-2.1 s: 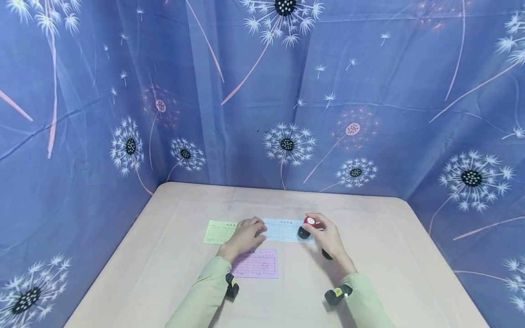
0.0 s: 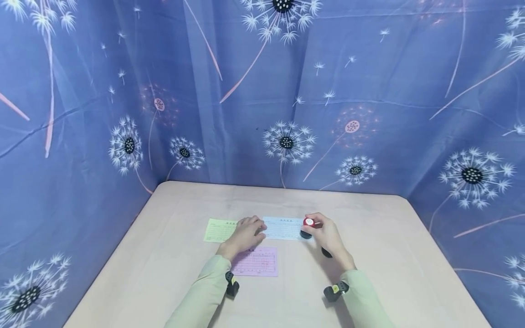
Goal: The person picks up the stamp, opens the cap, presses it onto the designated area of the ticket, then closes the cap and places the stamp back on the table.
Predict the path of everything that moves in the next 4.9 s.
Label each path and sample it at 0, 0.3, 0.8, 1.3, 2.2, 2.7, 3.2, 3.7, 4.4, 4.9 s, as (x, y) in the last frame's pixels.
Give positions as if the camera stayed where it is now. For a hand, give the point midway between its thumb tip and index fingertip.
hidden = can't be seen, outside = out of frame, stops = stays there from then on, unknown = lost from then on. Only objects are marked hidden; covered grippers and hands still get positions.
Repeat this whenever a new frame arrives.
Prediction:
red and black stamp: (308, 228) (308, 228) (307, 228) (308, 228) (308, 228) (308, 227) (322, 224) (330, 226) (338, 231) (342, 232)
left hand: (269, 232) (269, 232) (270, 232) (269, 232) (269, 232) (269, 232) (270, 229) (282, 232) (301, 238) (312, 241)
right hand: (307, 222) (307, 223) (307, 223) (307, 222) (307, 222) (308, 221) (324, 216) (335, 219) (343, 224) (348, 225)

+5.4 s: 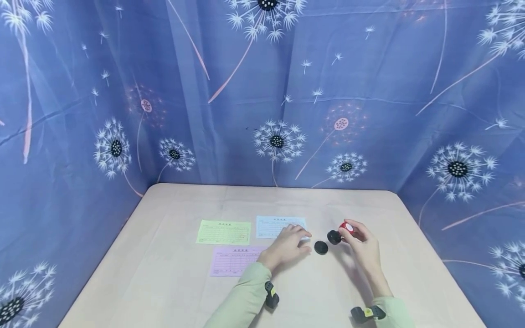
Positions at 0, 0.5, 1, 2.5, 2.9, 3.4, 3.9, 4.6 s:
red and black stamp: (340, 232) (346, 237) (352, 239) (329, 236) (325, 235) stops
round black stamp cap: (321, 247) (321, 247) (320, 247) (317, 242) (314, 240) stops
right hand: (346, 225) (351, 230) (359, 233) (337, 229) (334, 228) stops

